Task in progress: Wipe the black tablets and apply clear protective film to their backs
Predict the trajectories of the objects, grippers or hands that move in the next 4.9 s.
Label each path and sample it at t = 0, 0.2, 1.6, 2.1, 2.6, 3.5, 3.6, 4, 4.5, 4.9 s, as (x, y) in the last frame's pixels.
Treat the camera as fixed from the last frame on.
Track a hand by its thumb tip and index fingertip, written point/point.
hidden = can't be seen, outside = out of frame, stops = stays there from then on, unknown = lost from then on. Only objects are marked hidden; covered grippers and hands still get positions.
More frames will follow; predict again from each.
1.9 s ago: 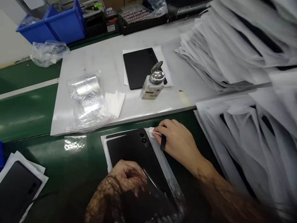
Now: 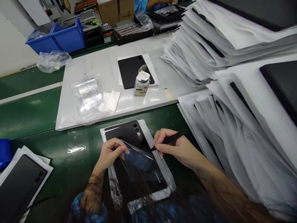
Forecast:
black tweezers: (168, 141) (168, 141) (168, 141) (156, 124) (155, 125) (151, 136) (151, 136) (159, 139) (153, 153) (162, 148)
left hand: (127, 144)/(124, 150) (128, 145)/(124, 150) (128, 142)/(124, 148) (138, 151)/(130, 154) (138, 153)/(131, 156) (136, 154)/(132, 157) (137, 154)/(133, 157) (137, 149)/(131, 154) (135, 147)/(136, 147) (135, 148)/(136, 152)
right hand: (149, 149)/(159, 146) (149, 150)/(159, 147) (154, 144)/(161, 146) (143, 121)/(148, 126) (140, 121)/(147, 127) (141, 131)/(135, 130) (141, 129)/(134, 129) (146, 130)/(138, 125) (140, 149)/(135, 139) (142, 146)/(147, 149)

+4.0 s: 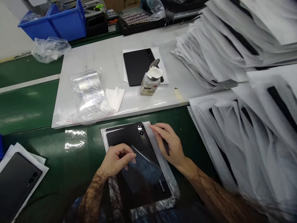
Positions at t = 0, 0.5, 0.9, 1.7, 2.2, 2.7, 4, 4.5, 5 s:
black tweezers: (165, 144) (159, 161) (171, 157) (170, 160) (164, 135) (164, 136) (158, 140) (156, 122) (157, 129)
clear plastic film sheet: (144, 167) (140, 169) (141, 168) (142, 170) (142, 169) (143, 168) (141, 170) (132, 197) (131, 178)
left hand: (141, 155)/(133, 159) (138, 151)/(139, 151) (138, 152)/(138, 156) (138, 153)/(139, 156) (137, 154)/(139, 158) (138, 154)/(139, 159) (138, 154)/(137, 158) (111, 167)/(114, 172) (120, 160)/(117, 164)
right hand: (151, 132)/(142, 127) (145, 154)/(139, 142) (148, 153)/(152, 156) (147, 152)/(153, 157) (148, 130)/(155, 135) (147, 130)/(155, 136) (151, 130)/(141, 130) (146, 116)/(145, 116) (147, 120)/(146, 126)

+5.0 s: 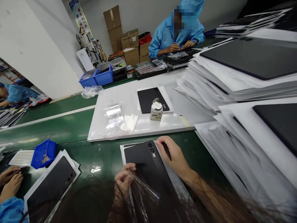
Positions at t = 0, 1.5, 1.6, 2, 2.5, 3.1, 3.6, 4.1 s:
black tablet: (151, 180) outside (276, 121) stops
white foam liner sheet: (124, 158) outside outside outside outside outside hidden hidden
small white wipe: (157, 106) (157, 106) (157, 106) (157, 106) (157, 105) (156, 113) (147, 148) (152, 144)
black tweezers: (166, 149) hidden outside (179, 138) (166, 107) (170, 118) (159, 156) (165, 156)
clear plastic film sheet: (145, 192) hidden hidden (153, 180) (151, 185) (149, 191) (155, 190) (155, 194)

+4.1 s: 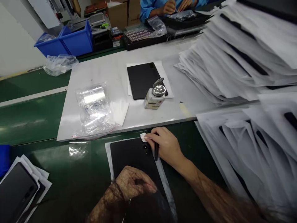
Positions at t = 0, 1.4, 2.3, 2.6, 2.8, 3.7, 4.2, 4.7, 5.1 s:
small white wipe: (143, 137) (150, 133) (160, 90) stops
black tweezers: (156, 149) (161, 144) (185, 173) (175, 170) (172, 167) (166, 144) (165, 145) (165, 145) (172, 160)
clear plastic film sheet: (148, 204) (145, 202) (140, 182) (139, 184) (139, 184) (143, 182) (144, 180) stops
left hand: (162, 198)/(155, 194) (155, 184)/(149, 186) (139, 163)/(137, 168) (142, 163)/(137, 167) (143, 163)/(138, 168) (140, 163)/(139, 169) stops
right hand: (146, 135)/(142, 140) (150, 131)/(148, 135) (158, 159)/(160, 159) (149, 169)/(158, 169) (146, 172)/(156, 168) (146, 138)/(155, 141) (144, 138)/(154, 143) (144, 138)/(153, 142) (156, 162)/(161, 161)

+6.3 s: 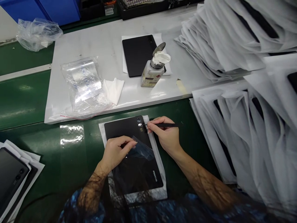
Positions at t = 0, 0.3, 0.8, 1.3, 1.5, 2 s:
black tweezers: (163, 125) (163, 126) (170, 126) (153, 136) (157, 134) (156, 132)
right hand: (143, 121)/(151, 125) (142, 121)/(151, 126) (153, 120)/(152, 122) (148, 127)/(134, 126) (151, 126)/(138, 121) (146, 120)/(136, 118)

